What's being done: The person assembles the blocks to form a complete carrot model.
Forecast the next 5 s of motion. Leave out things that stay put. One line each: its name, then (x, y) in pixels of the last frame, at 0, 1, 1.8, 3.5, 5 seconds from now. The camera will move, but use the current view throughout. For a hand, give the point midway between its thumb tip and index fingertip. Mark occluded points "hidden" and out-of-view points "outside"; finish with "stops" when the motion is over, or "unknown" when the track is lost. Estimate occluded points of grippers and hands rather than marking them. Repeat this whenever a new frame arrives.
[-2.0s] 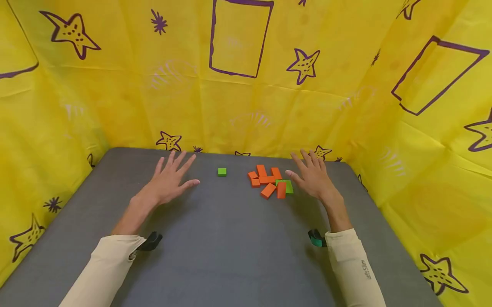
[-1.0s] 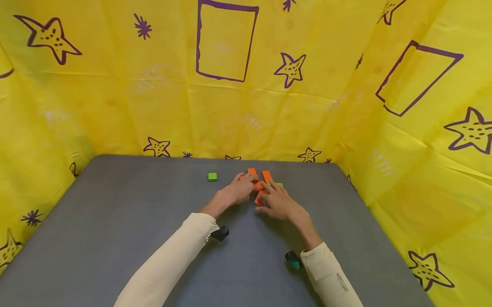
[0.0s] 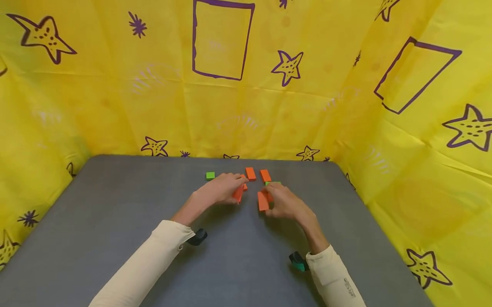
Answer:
orange rectangular block: (239, 194) (208, 213) (211, 215) stops
orange rectangular block: (263, 200) (226, 213) (221, 215) stops
orange rectangular block: (251, 173) (251, 173) (251, 173) hidden (238, 214)
left hand: (240, 194) (212, 212) (212, 214) (212, 221) (213, 229)
right hand: (261, 204) (222, 218) (213, 220) (236, 185) (233, 217)

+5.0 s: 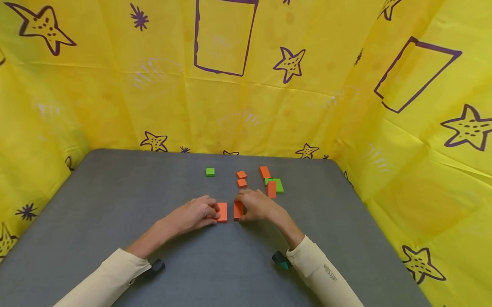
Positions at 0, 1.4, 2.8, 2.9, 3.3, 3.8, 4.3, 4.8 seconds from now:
small orange square block: (241, 182) (241, 182) (241, 182) (241, 182) (243, 185) (244, 189) (236, 205) (221, 229)
right hand: (234, 213) (220, 215) (242, 179) (244, 179) (240, 189) (239, 193) (232, 210) (218, 235)

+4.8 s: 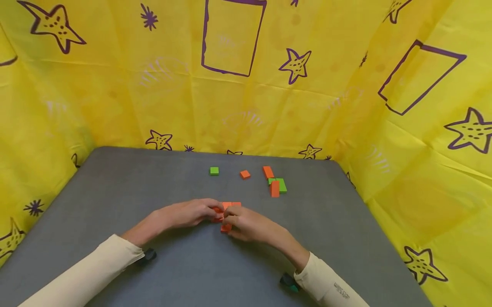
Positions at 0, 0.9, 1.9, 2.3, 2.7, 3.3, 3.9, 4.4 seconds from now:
small orange square block: (245, 174) (245, 174) (244, 175) (252, 186) (253, 195) (236, 223) stops
right hand: (223, 233) (223, 243) (242, 183) (248, 191) (248, 198) (230, 227) (226, 228) (231, 212)

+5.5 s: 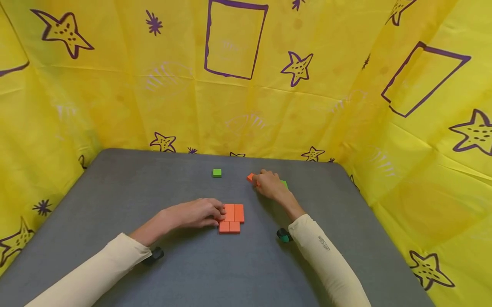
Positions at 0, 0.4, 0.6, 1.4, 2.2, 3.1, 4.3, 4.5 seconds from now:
orange rectangular block: (253, 178) (253, 181) (253, 183) (230, 239) stops
orange triangular block: (278, 190) (278, 190) (278, 190) (278, 190) (278, 190) (278, 190) (271, 202) (270, 202)
right hand: (252, 187) (253, 185) (255, 188) (233, 243) (230, 255) (235, 237) (272, 203) (270, 207)

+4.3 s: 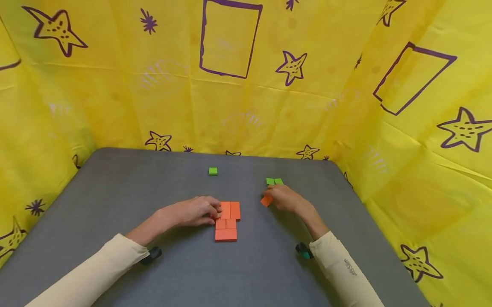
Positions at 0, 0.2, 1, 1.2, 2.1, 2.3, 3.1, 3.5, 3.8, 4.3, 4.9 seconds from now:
orange triangular block: (267, 200) (265, 199) (268, 207) (265, 209) (225, 241) stops
right hand: (267, 200) (266, 205) (264, 213) (262, 216) (218, 251) (218, 251) (218, 252) (217, 247) (234, 210) (277, 188) (280, 196)

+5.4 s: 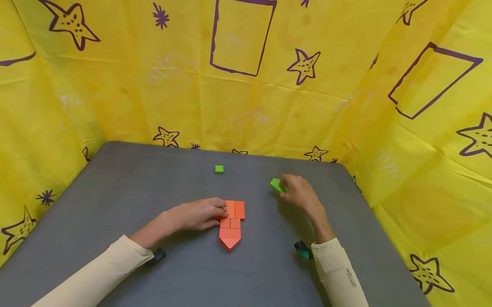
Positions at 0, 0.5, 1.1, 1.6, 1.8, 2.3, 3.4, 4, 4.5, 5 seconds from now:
green rectangular block: (278, 185) (233, 191) (231, 196) stops
small green square block: (277, 182) (277, 182) (277, 182) (277, 182) (277, 182) (277, 182) (257, 187) (243, 192) stops
right hand: (277, 191) (234, 194) (228, 196) (229, 197) (229, 197) (246, 185) (254, 190) (239, 195) (238, 196) (243, 199)

